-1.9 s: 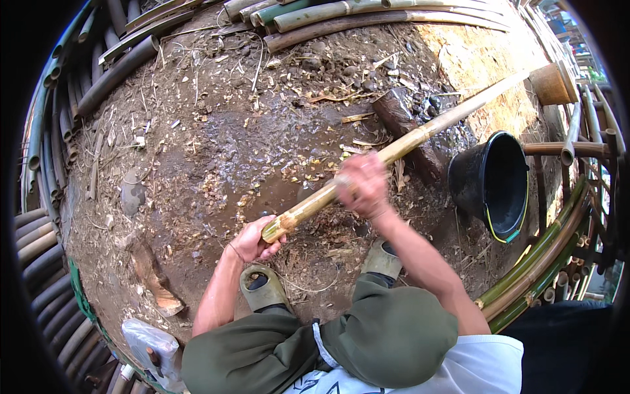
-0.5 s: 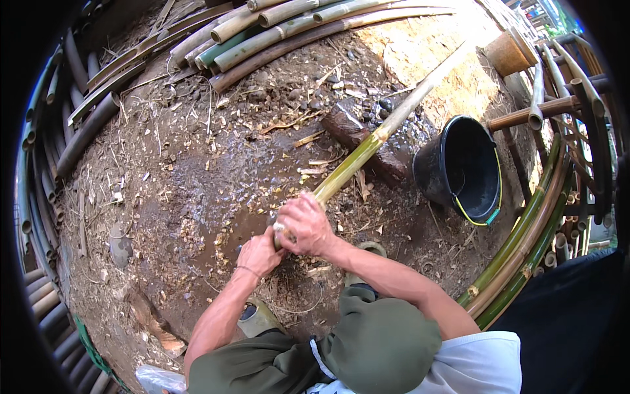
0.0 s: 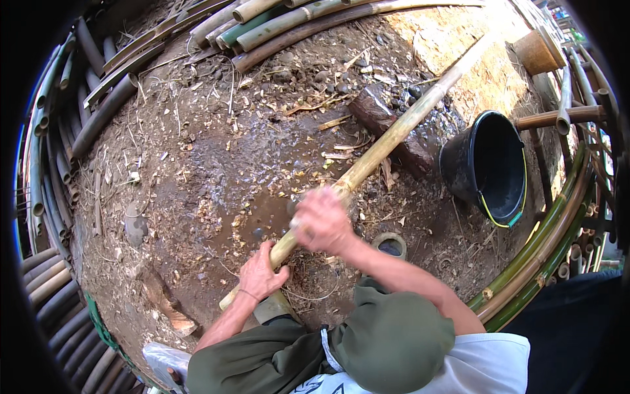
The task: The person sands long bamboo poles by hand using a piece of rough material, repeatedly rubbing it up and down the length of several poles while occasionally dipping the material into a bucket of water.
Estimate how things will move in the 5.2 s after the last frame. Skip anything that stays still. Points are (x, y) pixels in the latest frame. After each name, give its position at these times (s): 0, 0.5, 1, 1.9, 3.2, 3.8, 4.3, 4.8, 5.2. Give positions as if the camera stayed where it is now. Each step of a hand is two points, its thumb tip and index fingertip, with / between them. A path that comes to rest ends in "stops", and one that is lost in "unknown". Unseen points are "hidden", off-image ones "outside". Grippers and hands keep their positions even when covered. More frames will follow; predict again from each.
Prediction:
yellow-green bamboo pole: (366, 165) (374, 162) (374, 166) (357, 192) (357, 190) (330, 220) (292, 214) (326, 187) (324, 185)
rough scrubbing rag: (300, 227) (315, 214) (305, 243) (368, 154) (339, 205) (396, 132) (457, 107) (481, 131) (495, 147)
left hand: (282, 272)/(269, 251) (311, 265)/(294, 232) (304, 274)/(294, 253) (311, 277)/(312, 271) (295, 293)/(301, 287) (299, 279)/(299, 265) (223, 290)/(214, 269) (267, 246)/(258, 233) (264, 241)/(255, 223)
right hand: (293, 226)/(301, 215) (310, 218)/(315, 214) (301, 246)/(305, 236) (359, 152)/(364, 149) (335, 205)/(337, 200) (395, 131)/(394, 121) (441, 103)/(452, 94) (469, 151)/(464, 151) (519, 142)/(508, 124)

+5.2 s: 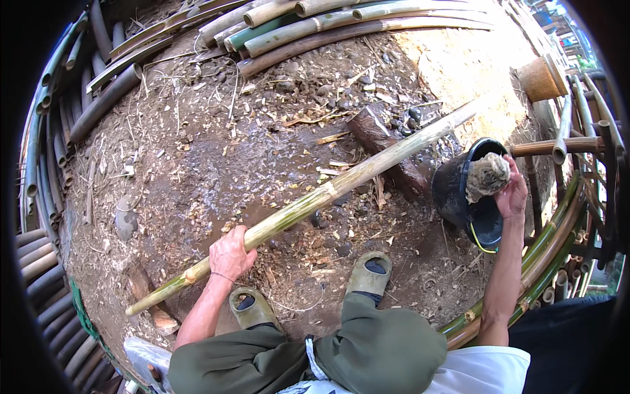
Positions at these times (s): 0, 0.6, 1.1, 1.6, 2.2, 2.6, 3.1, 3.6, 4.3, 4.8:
yellow-green bamboo pole: (315, 200) (280, 221) (297, 212) (298, 212) (299, 210) (279, 221) (286, 214) (292, 212) (304, 204) (301, 213)
rough scrubbing rag: (486, 175) (288, 196) (332, 187) (327, 186) (272, 228) (293, 210) (323, 176) (366, 157) (267, 237) (274, 228)
left hand: (251, 249)/(244, 232) (253, 249)/(245, 235) (255, 249)/(243, 236) (250, 251)/(242, 238) (251, 256)/(240, 236) (248, 247)/(239, 230) (247, 247)/(242, 231) (265, 245)/(257, 233) (253, 249)/(243, 231) (241, 253)/(235, 237)
right hand: (511, 173)/(502, 154) (286, 211)/(292, 206) (324, 191)/(330, 178) (323, 184)/(325, 175) (274, 221)/(274, 211) (291, 210)/(292, 197) (323, 183)/(324, 171) (362, 159)/(367, 148) (266, 230)/(265, 217) (274, 227)/(271, 218)

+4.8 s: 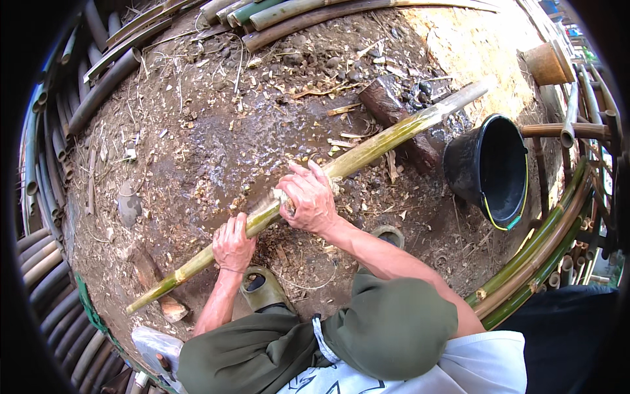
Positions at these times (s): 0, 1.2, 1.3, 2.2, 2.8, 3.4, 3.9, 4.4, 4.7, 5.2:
yellow-green bamboo pole: (310, 184) (281, 192) (297, 184) (317, 173) (298, 182) (285, 192) (285, 196) (280, 197) (270, 195) (273, 191)
rough scrubbing rag: (285, 199) (298, 186) (396, 120) (460, 92) (472, 184) (440, 107) (390, 123) (385, 126) (261, 207) (255, 210)
left hand: (249, 228)/(242, 212) (248, 235)/(238, 201) (253, 224)/(243, 197) (261, 226)/(251, 188) (235, 240)/(232, 216) (236, 231)/(227, 215) (241, 231)/(231, 215) (242, 232)/(232, 215) (241, 233)/(235, 211) (243, 224)/(237, 211)
right hand: (285, 198)/(281, 188) (298, 181)/(297, 167) (379, 122)/(384, 115) (454, 89)/(460, 86) (463, 165)/(480, 150) (433, 116)/(434, 95) (366, 128)/(378, 121) (366, 130)/(375, 125) (278, 200)/(267, 182) (271, 198)/(261, 183)

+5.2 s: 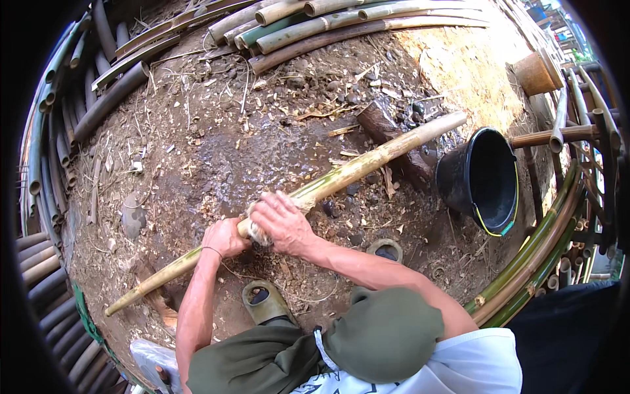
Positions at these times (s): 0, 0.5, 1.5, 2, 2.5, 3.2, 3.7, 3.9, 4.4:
yellow-green bamboo pole: (276, 212) (278, 208) (288, 200) (253, 222) (265, 210) (279, 214) (278, 217) (284, 213) (274, 213)
rough scrubbing rag: (259, 229) (319, 177) (403, 136) (498, 174) (471, 158) (419, 135) (317, 198) (420, 140) (352, 175)
left hand: (247, 243)/(240, 230) (249, 234)/(239, 216) (244, 232)/(237, 218) (201, 270)/(192, 258) (262, 236)/(248, 202) (274, 232)/(263, 220) (272, 234)/(263, 209) (277, 229)/(269, 206) (274, 232)/(269, 224)
right hand: (274, 218)/(265, 203) (323, 176)/(330, 160) (392, 136)/(401, 126) (508, 151)/(501, 152) (438, 160)/(446, 158) (430, 121)/(428, 118) (319, 191)/(318, 179) (407, 136)/(406, 133) (350, 167)/(348, 159)

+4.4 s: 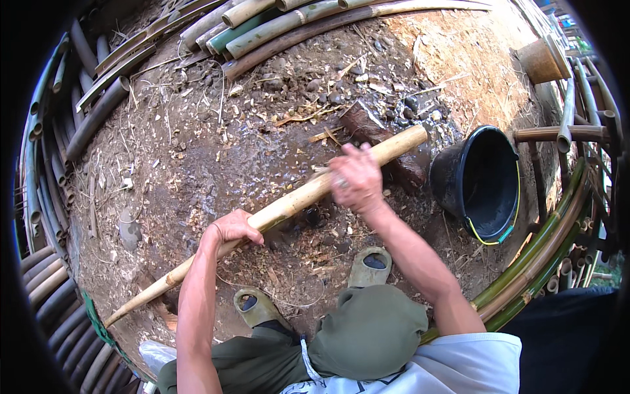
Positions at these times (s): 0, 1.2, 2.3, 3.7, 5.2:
rough scrubbing rag: (340, 181) (279, 229) (268, 223) (300, 207) (341, 178)
left hand: (263, 240)/(260, 231) (266, 245)/(258, 220) (267, 245)/(254, 222) (263, 244)/(255, 230) (260, 240)/(250, 223)
right hand: (338, 172)/(335, 163) (278, 219)/(280, 210) (272, 215)/(273, 203) (299, 209)/(299, 195) (342, 165)/(340, 159)

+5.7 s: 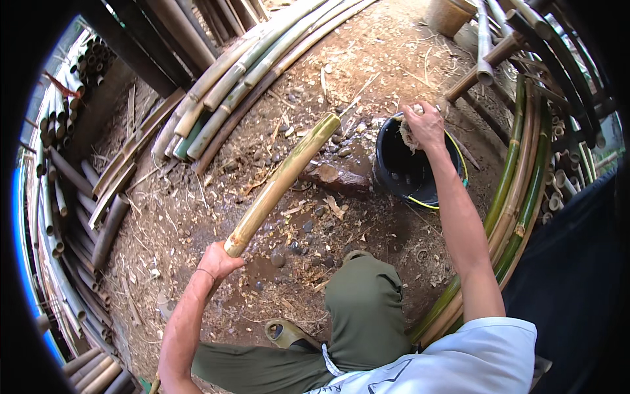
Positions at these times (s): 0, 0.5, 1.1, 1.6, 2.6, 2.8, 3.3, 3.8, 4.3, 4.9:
yellow-green bamboo pole: (234, 246) (186, 187) (295, 271) outside (508, 273) (536, 174) stops
rough scrubbing rag: (411, 132) (412, 148) (413, 168) (413, 168) (413, 168) (413, 168) (413, 168) (413, 168) (413, 168) (395, 171)
pale dry bamboo pole: (281, 61) (281, 61) (281, 61) (281, 61) (281, 61) (281, 61) (281, 61) (326, 22) (351, 90) (340, 150)
left hand: (241, 261)/(233, 252) (299, 236)/(286, 205) (252, 283)/(272, 285) (426, 383)/(478, 384) (163, 248)/(159, 247) (184, 236)/(178, 234) (239, 131)/(221, 114) (266, 97)/(249, 84) (329, 221)/(320, 200) (263, 282)/(252, 261)
right hand: (402, 111)/(414, 107) (367, 205)/(369, 155) outside/(499, 381) outside (470, 306)/(476, 305) (488, 302)/(495, 298) (409, 189)/(412, 181) (403, 195)/(404, 190) (398, 190)/(407, 160) (393, 167)/(388, 156)

